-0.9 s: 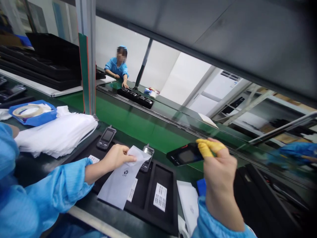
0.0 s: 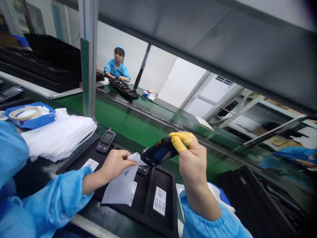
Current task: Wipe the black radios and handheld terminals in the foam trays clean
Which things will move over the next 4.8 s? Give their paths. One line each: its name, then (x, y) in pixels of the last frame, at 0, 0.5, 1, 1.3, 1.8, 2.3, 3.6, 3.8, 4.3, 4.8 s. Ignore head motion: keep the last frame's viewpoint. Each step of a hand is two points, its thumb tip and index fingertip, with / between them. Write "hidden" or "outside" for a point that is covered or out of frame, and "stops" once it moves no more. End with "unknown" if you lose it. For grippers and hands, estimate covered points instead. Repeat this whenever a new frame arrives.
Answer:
black handheld terminal: (159, 152) (153, 149) (153, 150) (168, 160) hidden hidden hidden hidden hidden hidden
black handheld terminal: (144, 169) (144, 169) (144, 169) (144, 169) (144, 169) (144, 169) (144, 169) (144, 169) (144, 169) (147, 158)
white translucent bag: (123, 181) (130, 179) (139, 165) (166, 160) (184, 182) (165, 186) stops
white translucent bag: hidden hidden hidden hidden hidden (204, 208) (128, 160) (137, 161) (115, 172) (115, 172)
left hand: (137, 161)/(131, 164) (139, 163)/(132, 168) (146, 144)/(151, 147) (170, 140)/(172, 139) (188, 145)/(191, 153) (153, 149)/(153, 152) (135, 163)/(134, 167) (135, 174)/(139, 156) (126, 156)/(120, 158) (124, 158)/(120, 158)
right hand: (174, 137)/(171, 135) (166, 133)/(163, 131) (160, 135)/(157, 133) (180, 147)/(180, 135) (192, 174)/(180, 179) (183, 182)/(182, 176) (139, 158)/(143, 149) (140, 150)/(139, 147) (148, 140)/(149, 140) (153, 144)/(154, 147)

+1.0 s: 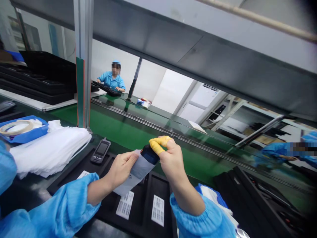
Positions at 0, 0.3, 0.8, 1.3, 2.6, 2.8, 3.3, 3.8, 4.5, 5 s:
black handheld terminal: (148, 157) (161, 166) hidden hidden hidden hidden hidden hidden hidden hidden
black handheld terminal: (144, 166) (144, 166) (144, 166) (144, 166) (144, 166) (144, 166) (144, 166) (145, 169) (147, 152) (144, 150)
white translucent bag: (134, 174) (158, 167) (179, 188) (163, 195) stops
white translucent bag: hidden hidden hidden (203, 216) (123, 169) (132, 169) (111, 181) (110, 181) (113, 180) (116, 180)
left hand: (140, 152)/(146, 155) (161, 147)/(164, 146) (180, 151)/(184, 158) (148, 156)/(149, 160) (130, 172)/(129, 177) (130, 183)/(135, 165) (121, 165)/(115, 168) (119, 168)/(116, 168) (125, 167)/(120, 169) (127, 171)/(120, 173)
right hand: (152, 143)/(150, 141) (171, 153)/(171, 141) (186, 179)/(177, 186) (180, 190)/(179, 183) (134, 166)/(138, 157) (135, 158)/(134, 155) (144, 148)/(145, 148) (149, 152)/(149, 155) (159, 140)/(158, 138) (156, 137)/(155, 136)

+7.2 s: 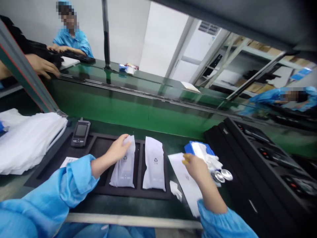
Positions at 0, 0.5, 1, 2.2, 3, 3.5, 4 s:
black handheld terminal: (81, 133) (81, 133) (81, 133) (77, 145) (35, 115) (58, 131) hidden
white translucent bag: (124, 163) (83, 187) stops
white translucent bag: (184, 175) (142, 181) (45, 195) (3, 184) (45, 171) (54, 172) (59, 157)
left hand: (132, 143)/(131, 138) (120, 149)/(118, 142) (92, 142)/(92, 139) (11, 161)/(24, 162) (54, 155)/(49, 160) (54, 153)/(66, 155) (43, 136)/(63, 134)

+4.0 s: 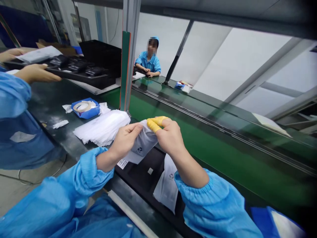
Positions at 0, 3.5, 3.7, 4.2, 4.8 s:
white translucent bag: (140, 144) (281, 137) stops
left hand: (143, 126)/(147, 128) outside unknown

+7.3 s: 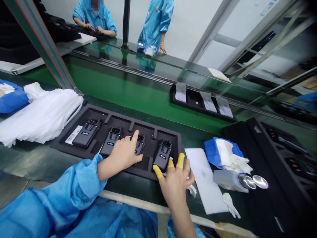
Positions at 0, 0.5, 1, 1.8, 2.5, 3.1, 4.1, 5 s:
black two-way radio: (138, 145) (130, 137) (136, 143) (136, 139) (136, 142) (133, 136) (136, 137) (136, 141)
black two-way radio: (162, 155) (159, 146) (163, 149) (159, 148) (161, 150) (167, 146) (161, 148) (161, 153)
left hand: (140, 155)/(136, 131) (136, 142)/(136, 129) (141, 159)/(135, 131) (143, 153)/(134, 130) (142, 157)/(134, 132) (128, 120)/(137, 132) (130, 132)/(139, 139) (132, 133)/(140, 145)
right hand: (156, 164)/(168, 161) (152, 154)/(164, 146) (155, 156)/(167, 147) (154, 156)/(164, 145) (153, 157)/(165, 147) (177, 148)/(170, 142) (168, 147)/(156, 146) (167, 151)/(155, 149)

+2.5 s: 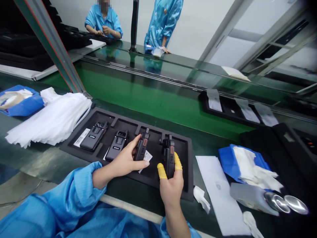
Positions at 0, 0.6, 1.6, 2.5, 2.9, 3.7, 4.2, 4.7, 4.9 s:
black two-way radio: (142, 147) (140, 140) (141, 140) (142, 145) (141, 147) (145, 151) (143, 142) (154, 128) (154, 128)
black two-way radio: (169, 156) (175, 154) (171, 156) (170, 161) (168, 161) (177, 169) (176, 152) (176, 140) (176, 138)
left hand: (148, 164)/(140, 136) (135, 124)/(144, 137) (137, 136)/(146, 144) (138, 138)/(147, 150) (140, 138)/(148, 153) (139, 170)/(144, 139) (141, 157)/(143, 135) (156, 137)/(152, 118) (158, 138)/(154, 119)
right hand: (161, 163)/(174, 153) (188, 156)/(179, 149) (177, 154)/(164, 152) (176, 159)/(162, 156) (175, 158)/(161, 157) (175, 177)/(176, 164) unknown

